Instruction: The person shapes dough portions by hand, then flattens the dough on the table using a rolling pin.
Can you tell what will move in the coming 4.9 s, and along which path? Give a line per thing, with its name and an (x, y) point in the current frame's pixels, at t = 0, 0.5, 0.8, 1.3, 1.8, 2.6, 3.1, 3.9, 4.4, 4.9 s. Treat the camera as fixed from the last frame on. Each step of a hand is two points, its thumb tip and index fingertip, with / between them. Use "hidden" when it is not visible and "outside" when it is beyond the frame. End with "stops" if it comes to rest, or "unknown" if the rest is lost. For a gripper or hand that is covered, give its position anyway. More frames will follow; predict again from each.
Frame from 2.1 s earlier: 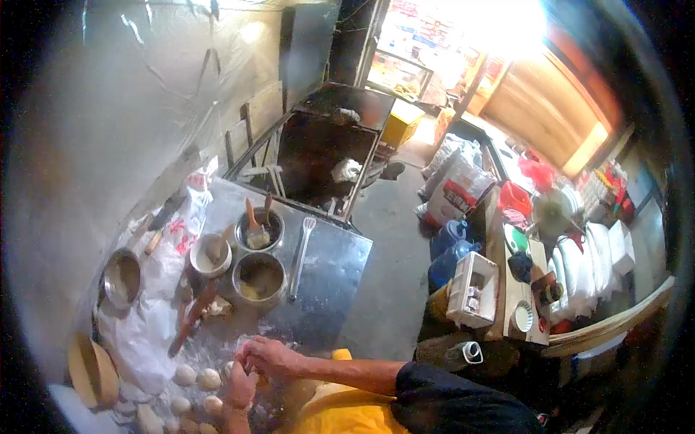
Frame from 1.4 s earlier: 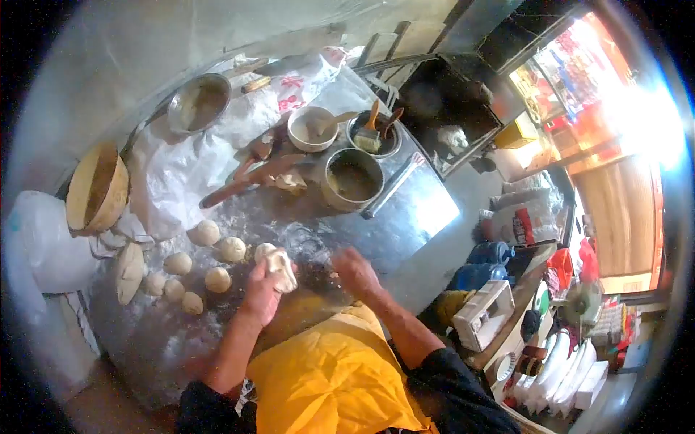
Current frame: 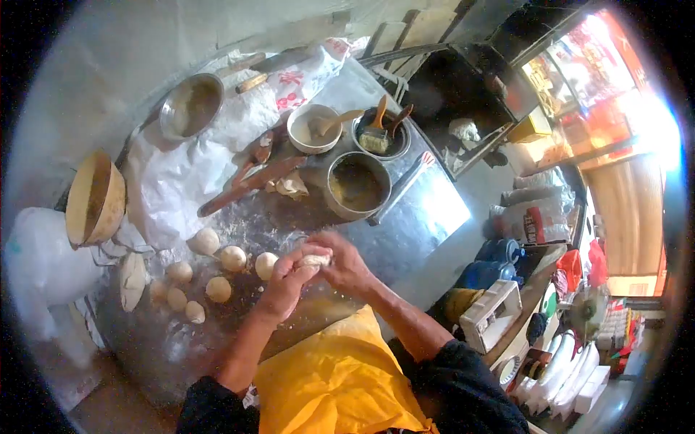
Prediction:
dough portion: (314, 261) (312, 293) (316, 295) (320, 282) (348, 246) (364, 305) (318, 299) (253, 217) stops
dough portion: (289, 187) (289, 187) (289, 187) (289, 187) (289, 187) (289, 187) (289, 187) (289, 187) (292, 208) (301, 223)
left hand: (311, 264)/(319, 248) (316, 308)/(328, 266) (320, 329)/(327, 264) (322, 298)/(337, 243) (333, 250)/(347, 231) (363, 327)/(360, 284) (336, 310)/(338, 293) (247, 237)/(249, 218) (272, 207)/(269, 178) (295, 234)/(304, 224)
right hand: (309, 273)/(310, 239) (306, 315)/(302, 283) (314, 301)/(307, 282) (317, 289)/(311, 262) (328, 253)/(324, 243) (363, 280)/(350, 290) (338, 316)/(330, 301) (309, 239)/(301, 215) (299, 212)/(301, 201) (308, 254)/(310, 230)

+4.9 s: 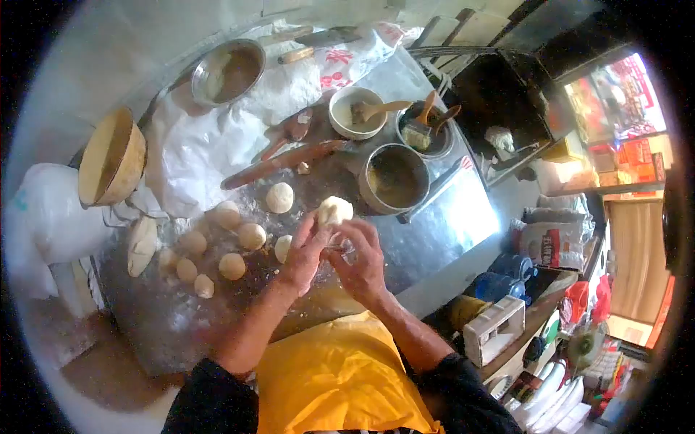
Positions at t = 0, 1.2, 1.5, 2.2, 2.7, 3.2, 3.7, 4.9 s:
dough portion: (333, 213) (300, 271) (299, 276) (335, 247) (331, 211) (340, 285) (329, 299) (384, 299)
left hand: (326, 224)/(336, 213) (301, 275)/(305, 257) (300, 274)/(307, 261) (338, 245)/(346, 230) (323, 203)/(329, 193) (338, 286)/(351, 248) (333, 323)/(359, 269) (356, 302)/(373, 272)
right hand: (336, 246)/(344, 223) (357, 271)/(351, 259) (368, 284)/(366, 268) (388, 175)/(387, 173) (368, 199)/(366, 192) (332, 309)/(335, 265) (325, 307)/(325, 288) (388, 337)/(381, 312)

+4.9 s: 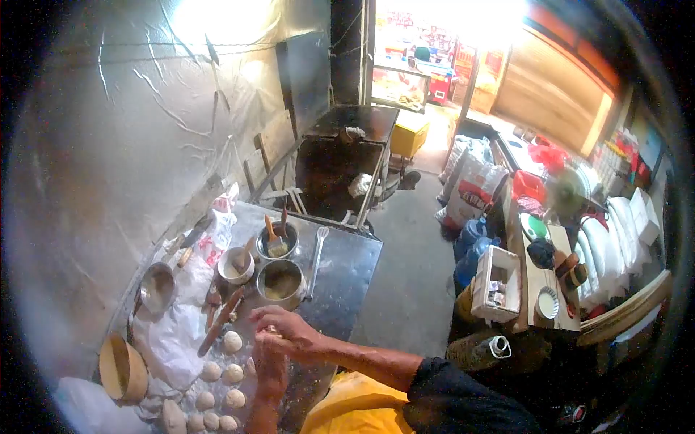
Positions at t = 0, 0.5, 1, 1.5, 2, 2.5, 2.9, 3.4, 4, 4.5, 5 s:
dough portion: (271, 332) (289, 322) (295, 327) (298, 329) (284, 358) (257, 338) (267, 330) stops
metal pot: (280, 282) (280, 282) (280, 282) (280, 282) (280, 282) (280, 282) (280, 282) (280, 282) (292, 289) (342, 308) (345, 271)
dough scraps: (232, 316) (232, 316) (232, 316) (232, 316) (232, 316) (232, 316) (232, 316) (232, 316) (232, 316) (238, 320) (259, 295)
left hand: (261, 343)/(266, 327) (281, 341)/(275, 320) (282, 340)/(277, 320) (286, 342)/(279, 323) (290, 348)/(295, 343) (256, 335)/(259, 322) (277, 344)/(270, 328) (282, 321)/(272, 306) (243, 346)/(238, 338) (239, 321)/(237, 318) (259, 298)/(257, 292)
right hand: (259, 337)/(255, 332) (271, 317)/(271, 327) (277, 323)/(272, 337) (282, 321)/(276, 336) (297, 359)/(282, 351) (353, 327)/(354, 328) (330, 337)/(330, 335) (303, 308)/(308, 301) (310, 299)/(308, 304) (362, 310)/(359, 312) (360, 263)/(357, 264)

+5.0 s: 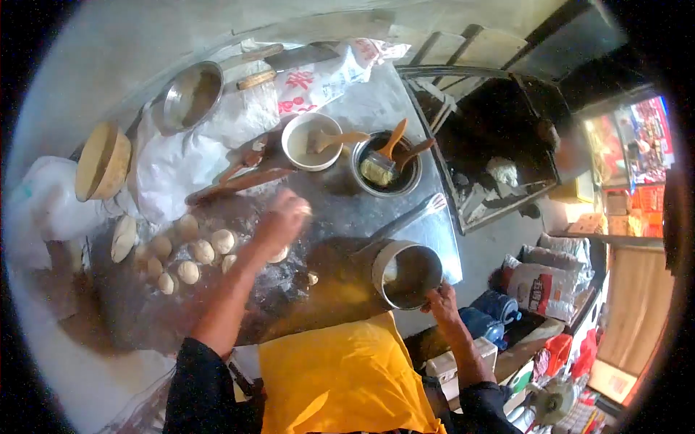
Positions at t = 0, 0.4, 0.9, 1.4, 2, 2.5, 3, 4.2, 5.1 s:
metal pot: (408, 275) (406, 278) (403, 278) (396, 185) stops
white bowl with brush: (312, 142) (312, 142) (312, 142) (312, 142) (303, 157) (318, 187) (307, 138) stops
metal tongs: (400, 224) (400, 224) (400, 224) (400, 224) (400, 224) (400, 224) (400, 224) (381, 189) hidden
dough scraps: (303, 209) (306, 206) (310, 203) (316, 285) (248, 194) (340, 139) (271, 180) (284, 211) (295, 206)
left hand: (299, 215)/(303, 205) (339, 176)/(342, 163) (309, 207)/(313, 191) (319, 289)/(322, 278) (252, 194)/(248, 180) (336, 141)/(342, 132) (271, 184)/(269, 170) (286, 216)/(283, 201) (299, 209)/(294, 185)
right hand: (427, 288)/(424, 280) (430, 286)/(429, 274) (426, 285)/(426, 270) (398, 238)/(403, 213) (313, 175)/(318, 179) (329, 206)/(333, 204) (324, 168)/(323, 170) (410, 213)/(410, 199) (402, 250)/(397, 251)

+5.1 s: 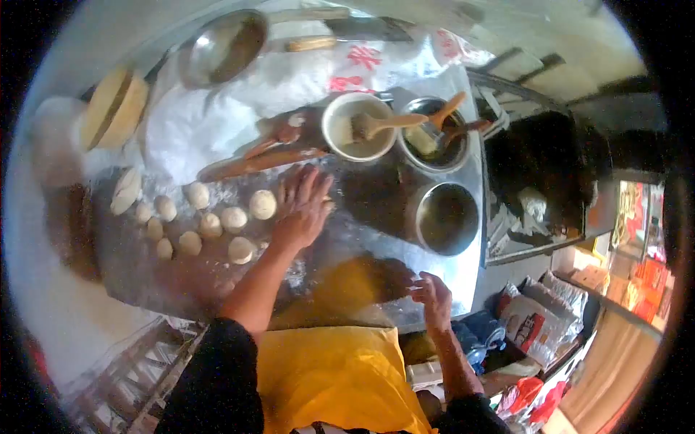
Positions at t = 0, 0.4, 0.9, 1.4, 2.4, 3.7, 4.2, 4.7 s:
wooden rolling pin: (261, 164) (261, 164) (261, 164) (261, 164) (247, 169) (280, 271) (286, 274) (293, 250)
long piece of dough: (126, 190) (126, 190) (126, 190) (136, 180) (168, 154) stops
dough ball: (190, 243) (190, 243) (197, 251) (245, 210) stops
dough ball: (165, 207) (165, 207) (199, 219) (242, 177) stops
dough ball: (144, 213) (144, 213) (185, 216) (229, 206) stops
dough ball: (164, 248) (164, 248) (186, 266) (252, 240) stops
dough scraps: (324, 200) (329, 186) stops
left hand: (328, 204)/(329, 177) (225, 250)/(214, 223) (194, 235)/(179, 206) (138, 198)/(126, 172) (193, 286)/(178, 241) (199, 222)/(195, 198) (235, 236)/(228, 206) (233, 276)/(211, 252)
right hand: (427, 279)/(419, 273) (290, 280)/(296, 256) (239, 276)/(257, 253) (242, 292)/(253, 276) (275, 164)/(270, 148) (295, 295)/(310, 288) (304, 294)/(315, 283) (307, 265)/(316, 250)

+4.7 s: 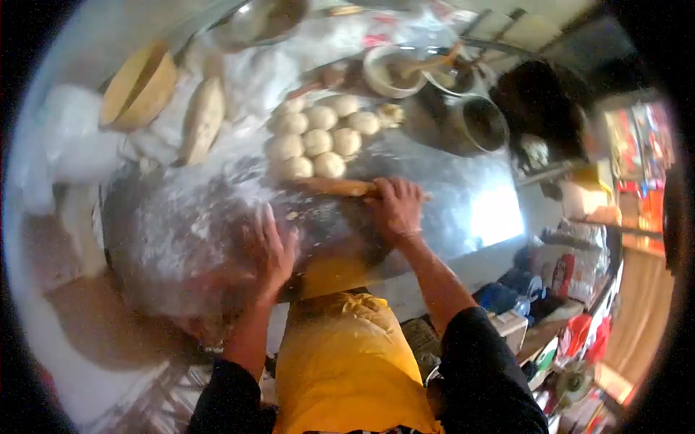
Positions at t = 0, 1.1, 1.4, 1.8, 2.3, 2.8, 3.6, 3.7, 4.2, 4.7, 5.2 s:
wooden rolling pin: (353, 189) (349, 232) (301, 208) (305, 200) (319, 196) (319, 214) (320, 213) (318, 213) (320, 211) (325, 226) (323, 219)
dough ball: (287, 146) (287, 146) (288, 145) (243, 181) (228, 216) (227, 219) (225, 223) (226, 228) (223, 225) stops
left hand: (291, 228)/(265, 204) (248, 220)/(236, 192) (281, 159)/(296, 139) (244, 198)/(243, 168) (236, 229)/(229, 204) (245, 213)/(232, 183) (224, 189)/(227, 173) (230, 216)/(232, 202) (267, 221)/(255, 187) (277, 180)/(271, 150) (232, 183)/(225, 162)
right hand: (370, 200)/(378, 180) (357, 240)/(370, 221) (316, 219)/(325, 198) (323, 209)/(330, 188) (343, 213)/(355, 196) (342, 230)/(354, 213) (343, 230)/(355, 212) (342, 230)/(352, 213) (345, 226)/(355, 208) (343, 240)/(354, 220) (348, 236)/(362, 217)

